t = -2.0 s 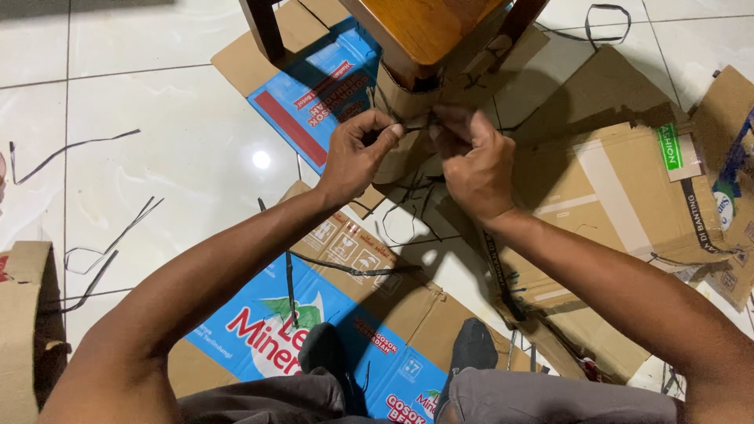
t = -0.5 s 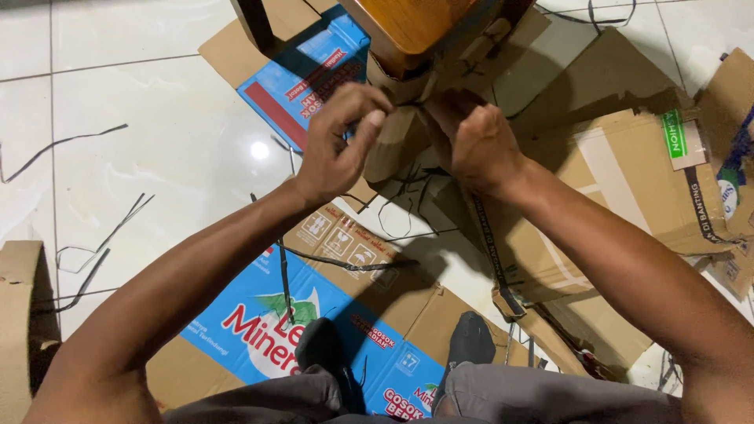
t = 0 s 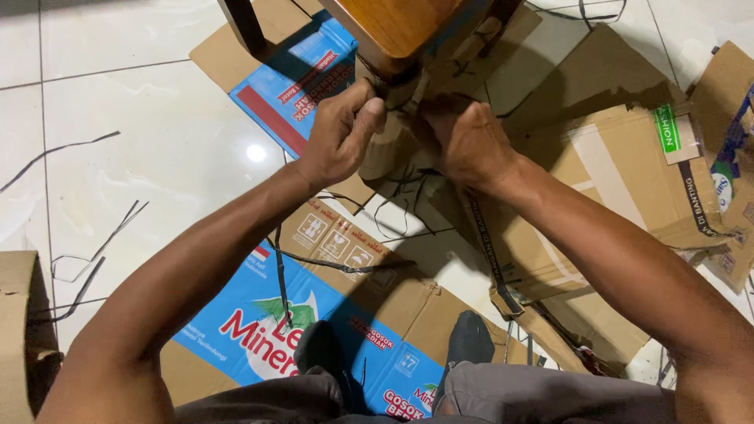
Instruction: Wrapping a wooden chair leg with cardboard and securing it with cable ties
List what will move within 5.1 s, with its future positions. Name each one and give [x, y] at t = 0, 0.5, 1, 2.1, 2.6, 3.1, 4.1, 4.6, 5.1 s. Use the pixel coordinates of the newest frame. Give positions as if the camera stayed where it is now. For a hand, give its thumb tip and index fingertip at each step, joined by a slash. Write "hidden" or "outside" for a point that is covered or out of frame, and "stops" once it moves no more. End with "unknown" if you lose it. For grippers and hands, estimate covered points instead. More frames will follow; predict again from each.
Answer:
left hand: [374, 100]/[381, 128] [390, 133]/[372, 134] [387, 133]/[369, 133] [378, 111]/[366, 123] [352, 93]/[356, 114] [361, 75]/[365, 104] [364, 117]/[368, 106] [376, 114]/[384, 114] [381, 109]/[382, 111]
right hand: [448, 127]/[459, 139] [406, 137]/[443, 157] [414, 137]/[436, 149] [409, 119]/[418, 108] [401, 106]/[404, 108] [406, 108]/[405, 112] [421, 107]/[404, 118] [431, 123]/[421, 101] [423, 146]/[454, 160]

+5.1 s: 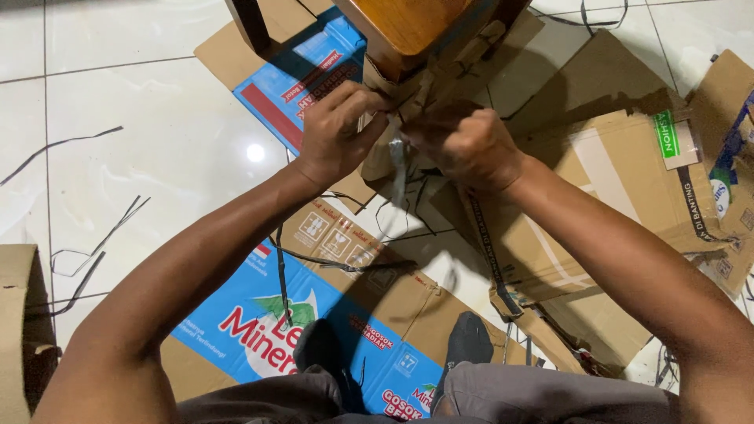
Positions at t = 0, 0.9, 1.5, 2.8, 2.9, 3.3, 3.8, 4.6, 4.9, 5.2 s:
left hand: [386, 107]/[387, 108] [391, 110]/[387, 118] [383, 114]/[384, 116] [366, 117]/[367, 119] [372, 119]/[377, 120] [389, 127]/[384, 131] [386, 139]/[383, 135] [386, 132]/[401, 144] [377, 136]/[393, 139] [380, 141]/[397, 143]
right hand: [426, 145]/[457, 160] [424, 100]/[405, 94] [397, 121]/[406, 116] [431, 112]/[444, 89] [431, 112]/[438, 105] [476, 123]/[472, 128] [480, 152]/[495, 157] [459, 177]/[468, 170] [457, 182]/[462, 169] [451, 192]/[457, 173]

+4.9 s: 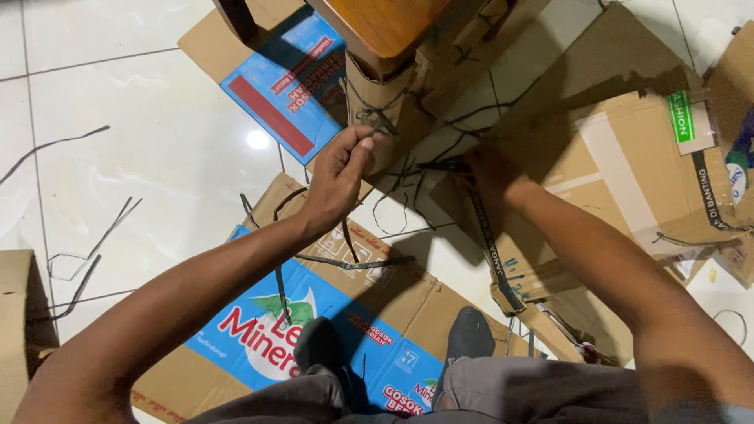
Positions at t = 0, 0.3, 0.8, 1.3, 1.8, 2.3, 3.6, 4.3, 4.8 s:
orange-handled scissors: [456, 166] [462, 171] [467, 200] [443, 190] [421, 185] [425, 183] [479, 249] [467, 272] [467, 272]
black plastic tie string: hidden hidden hidden hidden hidden hidden [414, 173] [414, 173] [400, 185]
left hand: [367, 137]/[384, 139] [370, 142]/[389, 143] [363, 147]/[372, 144] [356, 149]/[364, 148] [361, 154]/[371, 156] [368, 162]/[375, 165] [410, 204]/[409, 202] [374, 235]/[376, 221] [384, 216]/[390, 201]
right hand: [458, 174]/[463, 160] [452, 185]/[458, 164] [464, 206]/[478, 214] [441, 198]/[453, 202] [416, 193]/[428, 181] [423, 196]/[428, 182] [435, 236]/[434, 228] [442, 177]/[452, 178] [419, 204]/[418, 202]

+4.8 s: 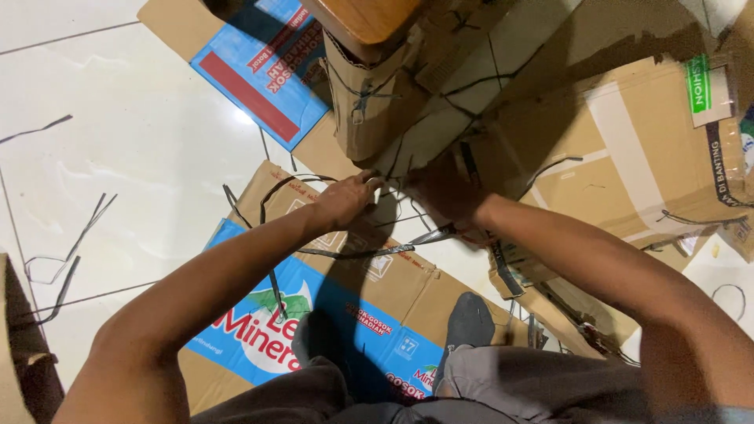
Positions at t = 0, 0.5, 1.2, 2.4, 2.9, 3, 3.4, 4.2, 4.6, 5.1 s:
black plastic tie string: [389, 179] [393, 212] [379, 201] [351, 172] [365, 210] [363, 207] [342, 193] [356, 228] [370, 216] [363, 167]
left hand: [373, 207]/[380, 190] [380, 223]/[373, 225] [327, 156]/[350, 150] [283, 187]/[288, 191] [363, 170]/[377, 195] [333, 161]/[346, 181] [235, 150]/[244, 159] [360, 195]/[377, 208] [369, 183]/[383, 172] [344, 158]/[319, 119]
right hand: [411, 191]/[410, 189] [403, 206]/[395, 200] [417, 226]/[401, 207] [480, 137]/[495, 142] [392, 209]/[388, 193] [410, 198]/[408, 192] [488, 200]/[498, 192] [366, 210]/[358, 200] [369, 207]/[368, 185] [409, 158]/[411, 156]

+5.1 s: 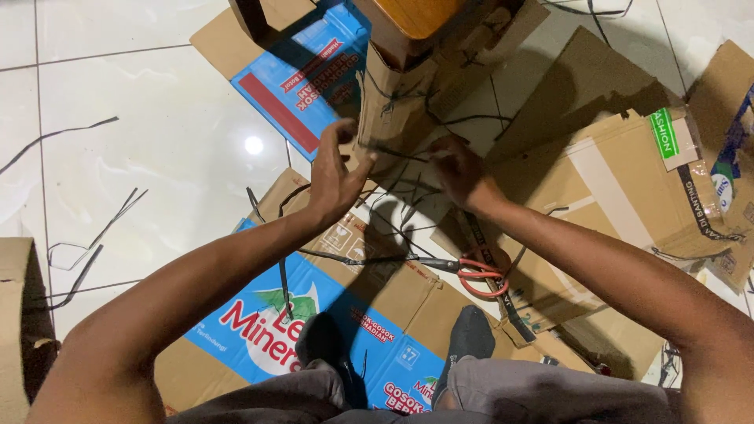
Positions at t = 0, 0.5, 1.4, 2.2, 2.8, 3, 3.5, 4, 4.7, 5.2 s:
black plastic tie string: [398, 153] [394, 135] [391, 127] [375, 124] [363, 122] [359, 113] [347, 78] [308, 80] [344, 133] [357, 143]
left hand: [375, 155]/[357, 121] [393, 127]/[365, 85] [399, 108]/[391, 114] [394, 113]/[375, 71] [369, 136]/[377, 115] [352, 120]/[368, 110] [366, 92]/[370, 100] [335, 81]/[340, 84] [364, 130]/[364, 133] [374, 134]/[371, 136]
right hand: [429, 162]/[429, 163] [376, 123]/[406, 105] [373, 138]/[394, 128] [344, 115]/[382, 74] [353, 127]/[375, 99] [350, 122]/[369, 92] [356, 123]/[372, 89] [353, 119]/[386, 89] [401, 157]/[399, 172] [380, 158]/[378, 162]

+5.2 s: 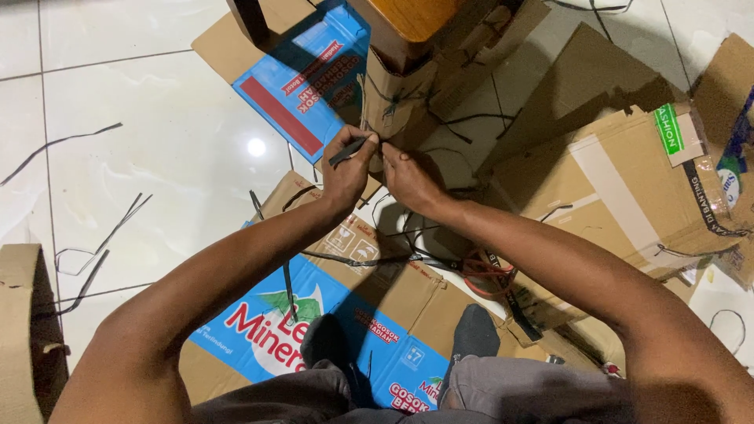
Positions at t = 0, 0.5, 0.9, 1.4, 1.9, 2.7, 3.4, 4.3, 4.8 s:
black plastic tie string: [359, 145] [363, 149] [364, 149] [373, 149] [376, 167] [380, 155] [383, 147] stops
left hand: [376, 136]/[374, 138] [378, 140]/[376, 142] [380, 144]/[381, 147] [376, 146]/[374, 150] [388, 167]/[385, 163] [387, 152]/[390, 155] [387, 147]/[384, 151] [392, 146]/[385, 154] [382, 154]/[378, 156]
right hand: [382, 160]/[380, 164] [388, 185]/[377, 187] [383, 188]/[380, 194] [394, 159]/[395, 150] [370, 142]/[375, 145] [381, 165]/[378, 161] [389, 147]/[392, 144] [384, 140]/[395, 131] [388, 154]/[393, 148]

